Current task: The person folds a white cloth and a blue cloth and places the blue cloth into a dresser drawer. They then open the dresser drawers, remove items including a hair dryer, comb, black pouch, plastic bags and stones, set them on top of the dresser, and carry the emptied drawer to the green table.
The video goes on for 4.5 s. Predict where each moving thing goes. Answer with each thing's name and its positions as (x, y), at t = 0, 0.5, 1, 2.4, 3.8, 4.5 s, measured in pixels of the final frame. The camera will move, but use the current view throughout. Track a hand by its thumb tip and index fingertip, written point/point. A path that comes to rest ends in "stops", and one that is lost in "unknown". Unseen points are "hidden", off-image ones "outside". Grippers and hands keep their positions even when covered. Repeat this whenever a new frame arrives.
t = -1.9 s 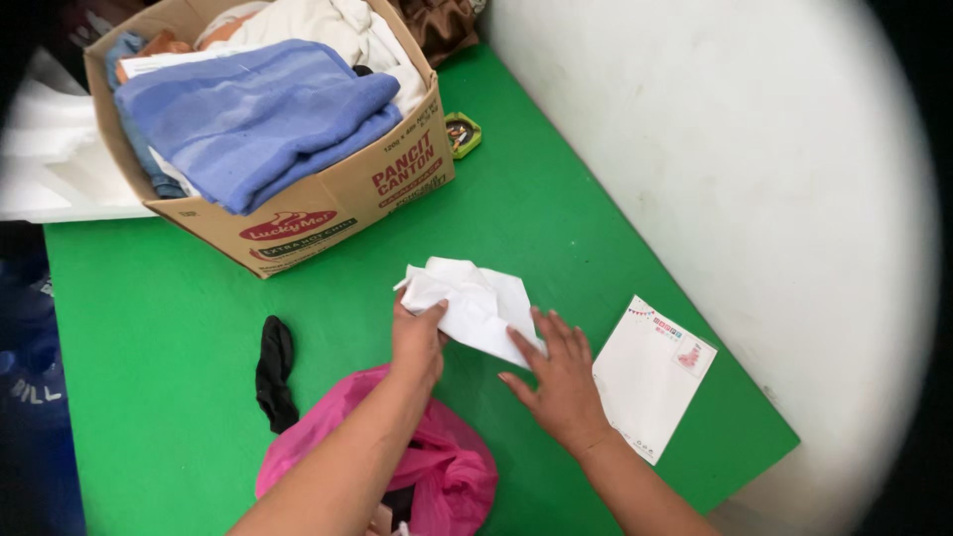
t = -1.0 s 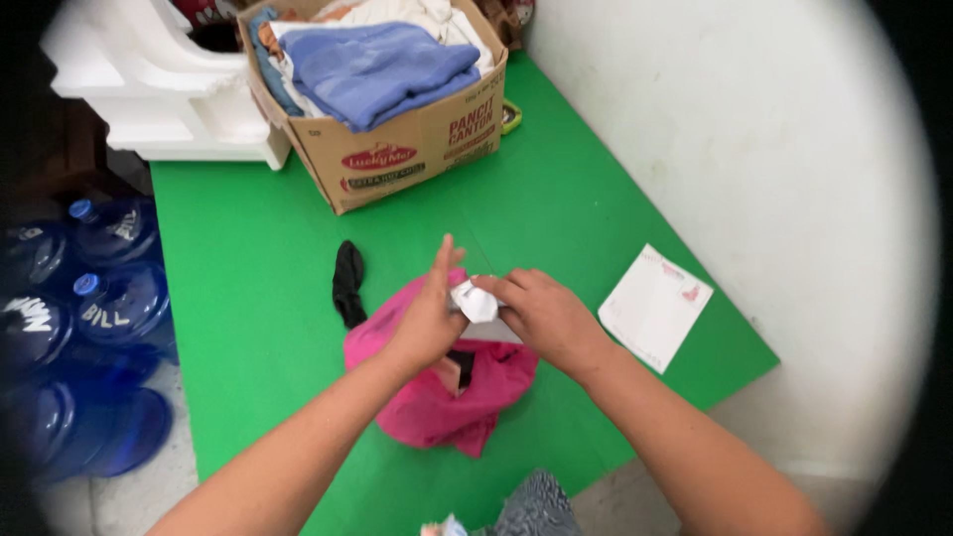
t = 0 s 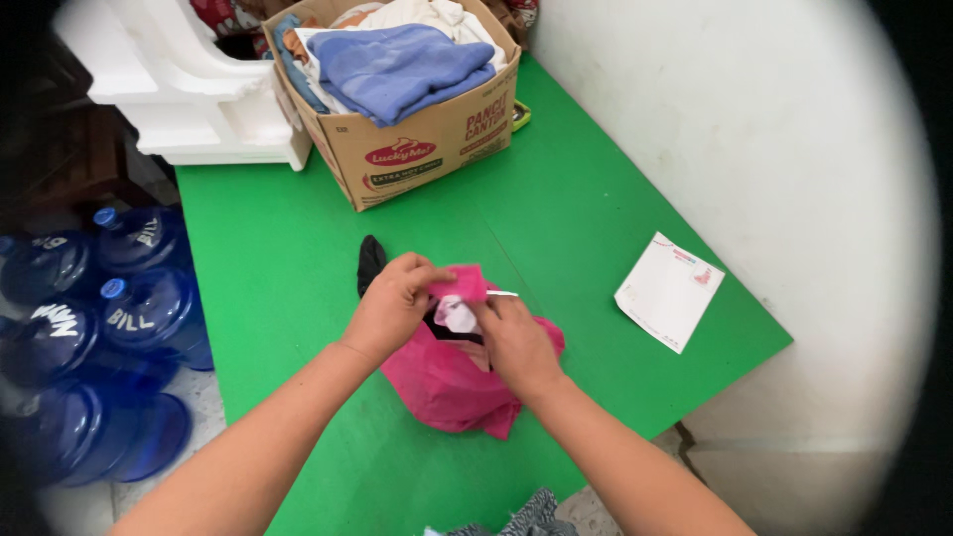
crumpled white cloth: (457, 314) hidden hidden (426, 328) stops
white printed paper sheet: (670, 292) (670, 292) (670, 292) (609, 283) (478, 325) (470, 305)
pink plastic bag: (462, 362) (455, 356) (454, 362) (455, 361) (446, 369) (427, 373)
left hand: (426, 291)/(450, 269) (406, 332)/(434, 311) (434, 356)/(442, 317) (417, 293)/(419, 249) (437, 335)/(450, 318) (404, 306)/(438, 259)
right hand: (485, 329)/(468, 295) (401, 350)/(382, 327) (507, 347)/(531, 308) (645, 297)/(647, 288) (547, 343)/(562, 341) (513, 314)/(489, 291)

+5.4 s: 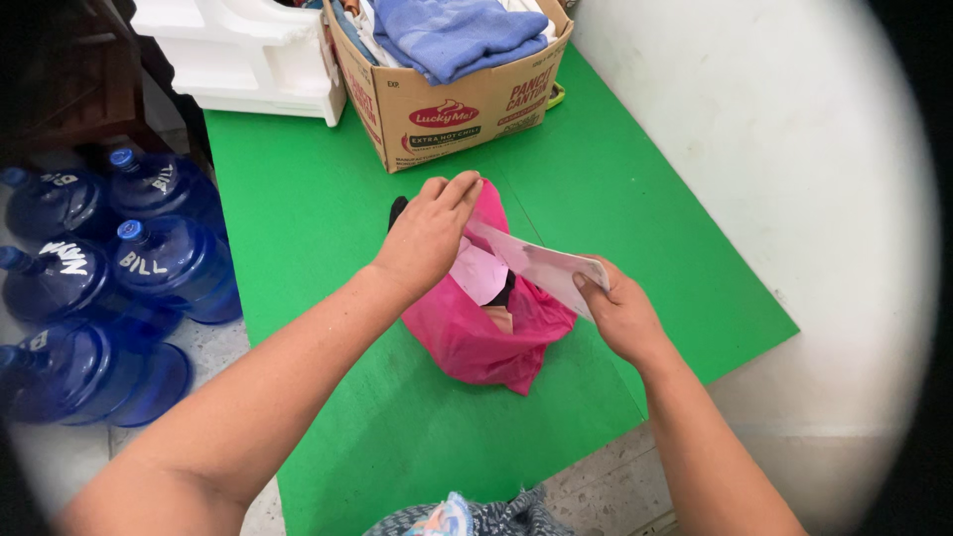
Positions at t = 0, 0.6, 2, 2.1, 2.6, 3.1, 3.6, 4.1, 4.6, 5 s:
white printed paper sheet: (542, 268) (487, 273) (509, 334) (509, 330) (525, 319) (487, 326) stops
pink plastic bag: (488, 305) (495, 321) (475, 310) (473, 311) (479, 320) (479, 327) (478, 352) (457, 342) stops
black sock: (398, 211) (398, 211) (398, 211) (398, 211) (398, 211) (398, 211) (398, 211) (398, 211) (378, 234) (338, 230)
left hand: (451, 226)/(475, 181) (467, 276)/(506, 228) (479, 391)/(511, 303) (485, 378)/(510, 300) (506, 358)/(512, 287) (489, 326)/(491, 276) (440, 294)/(438, 251) (388, 327)/(388, 281) (351, 334)/(337, 274) (357, 258)/(303, 190)
right hand: (577, 278)/(565, 265) (481, 287)/(481, 284) (546, 338)/(545, 334) (548, 351)/(546, 347) (549, 389)/(549, 379) (521, 384)/(520, 374) (455, 239)/(446, 226) (376, 277)/(362, 246) (373, 287)/(381, 271) (380, 245)/(360, 230)

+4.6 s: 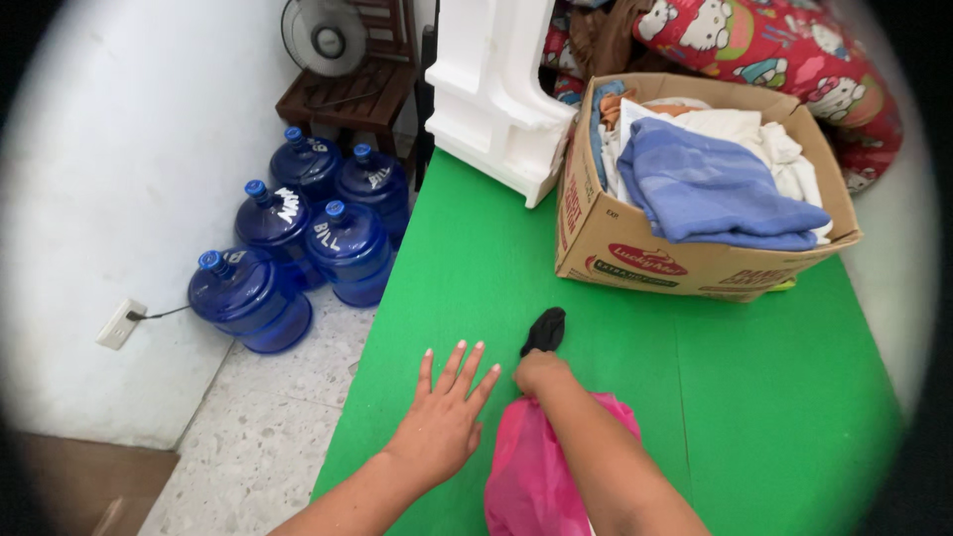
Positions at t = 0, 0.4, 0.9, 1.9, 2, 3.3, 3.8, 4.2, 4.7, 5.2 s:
pink plastic bag: (545, 469) (545, 469) (545, 469) (563, 502) (566, 513) (609, 512) (821, 528) outside outside outside
black sock: (543, 337) (527, 345) (711, 457) (636, 484) (628, 456) hidden hidden hidden hidden hidden
blue striped cloth: (712, 186) (712, 186) (712, 186) (712, 186) (712, 186) (712, 186) (712, 186) (712, 186) (790, 171) outside
left hand: (474, 426)/(494, 364) (521, 364)/(512, 283) (656, 473)/(683, 384) (636, 425)/(661, 381) (640, 439)/(677, 405) (638, 474)/(675, 436) (638, 333)/(665, 287) (609, 240)/(634, 204) (757, 125)/(750, 99) (716, 513)/(703, 484)
right hand: (508, 373)/(520, 360) (549, 366)/(538, 341) (712, 496)/(724, 457) (627, 525)/(640, 483) (614, 506)/(637, 464) (650, 499)/(672, 499) (893, 528)/(925, 534) outside/(952, 529) (876, 530)/(951, 507) outside/(700, 473)

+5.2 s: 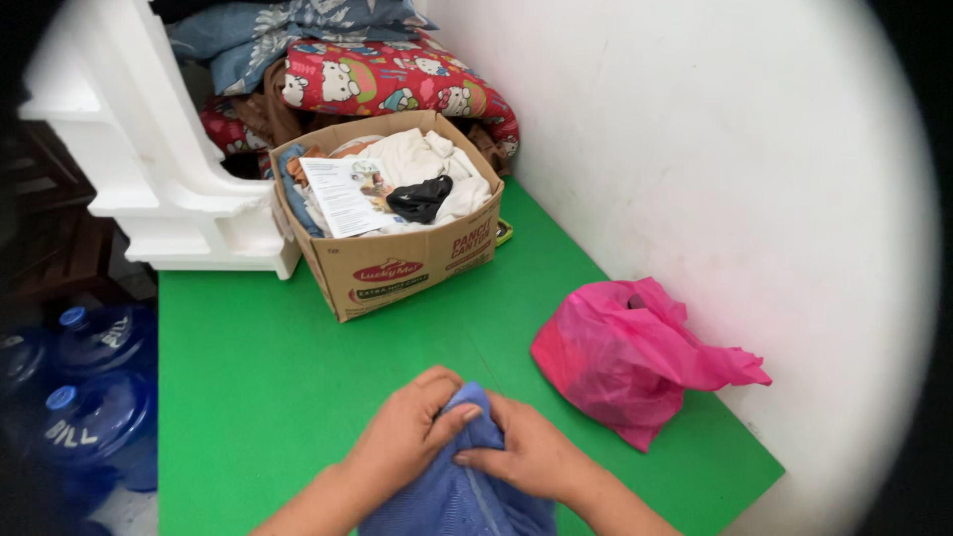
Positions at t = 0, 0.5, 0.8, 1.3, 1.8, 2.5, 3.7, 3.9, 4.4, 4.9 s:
blue striped cloth: (462, 479) (470, 427) (448, 512) (437, 526) (450, 513) (594, 427) outside outside outside outside
left hand: (475, 414)/(467, 401) (417, 504)/(426, 471) outside outside/(451, 515) outside/(492, 533) (489, 390)/(515, 371) (493, 532)/(480, 484) outside outside outside
right hand: (462, 465)/(465, 395) (538, 494)/(518, 462) outside outside outside/(517, 480) (720, 439)/(696, 385) outside outside outside outside

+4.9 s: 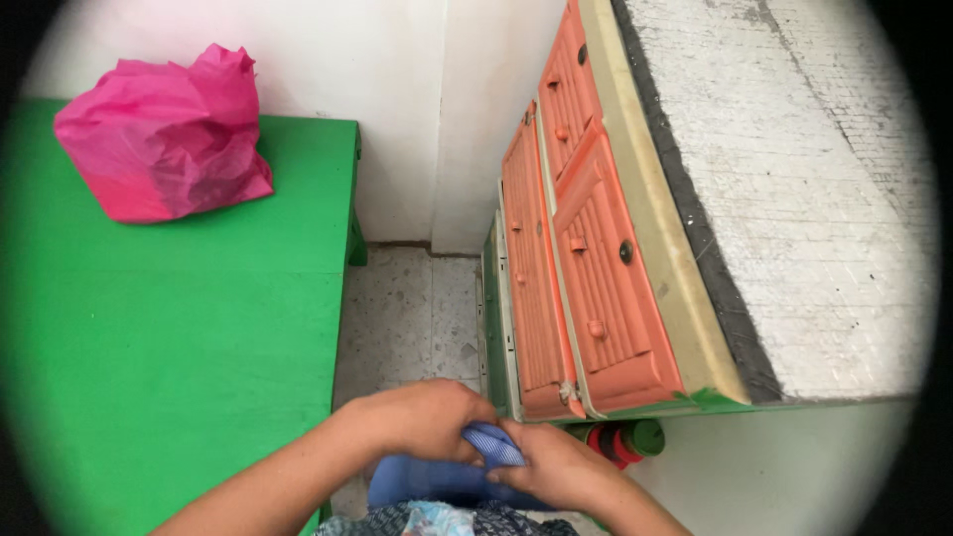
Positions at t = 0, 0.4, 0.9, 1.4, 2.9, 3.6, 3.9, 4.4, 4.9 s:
blue striped cloth: (454, 469) (488, 390) (492, 347) (497, 306) (350, 263) (424, 118) (496, 177) (494, 170) (499, 185)
wide orange dresser drawer: (533, 268) (533, 268) (538, 264) (543, 268) (483, 291) stops
left hand: (471, 467)/(485, 437) (499, 331)/(497, 297) (532, 302)/(531, 292) (528, 309)/(529, 301) (325, 351)/(368, 324) (424, 155)/(445, 103) (517, 207)/(522, 177) (512, 208)/(505, 178) (541, 215)/(546, 196)
right hand: (495, 477)/(491, 433) (509, 427)/(513, 386) (525, 414)/(541, 385) (528, 409)/(528, 355) (382, 350)/(382, 336) (523, 212)/(532, 192) (526, 282)/(537, 276) (515, 218)/(519, 193) (516, 233)/(551, 216)

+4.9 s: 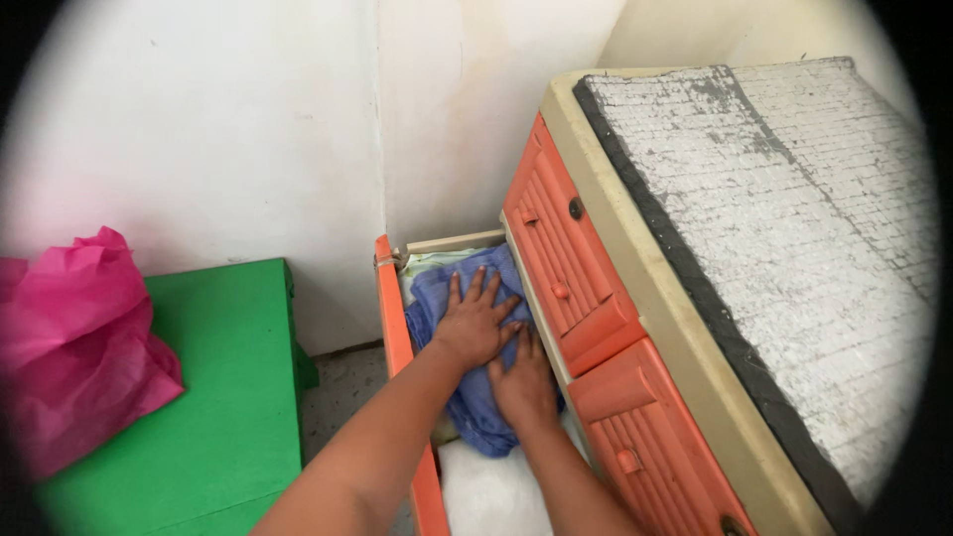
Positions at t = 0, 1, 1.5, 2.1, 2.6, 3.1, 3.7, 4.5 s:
blue striped cloth: (476, 348) (504, 325) (509, 324) (530, 360) (530, 360) (530, 360) hidden hidden
wide orange dresser drawer: (459, 409) (459, 409) (459, 409) (467, 406) (466, 403) (493, 386) (520, 365) (509, 392)
left hand: (516, 328)/(514, 299) (529, 351)/(528, 311) (527, 343)/(523, 305) (432, 363)/(394, 315) (427, 373)/(387, 317) (485, 365)/(448, 307) (536, 370)/(522, 308) (434, 488)/(398, 423)
right hand: (491, 353)/(525, 321) (503, 388)/(544, 348) (496, 393)/(543, 355) (428, 486)/(433, 422) outside/(413, 522) outside/(474, 494) (531, 501)/(541, 460) (488, 487)/(463, 426)

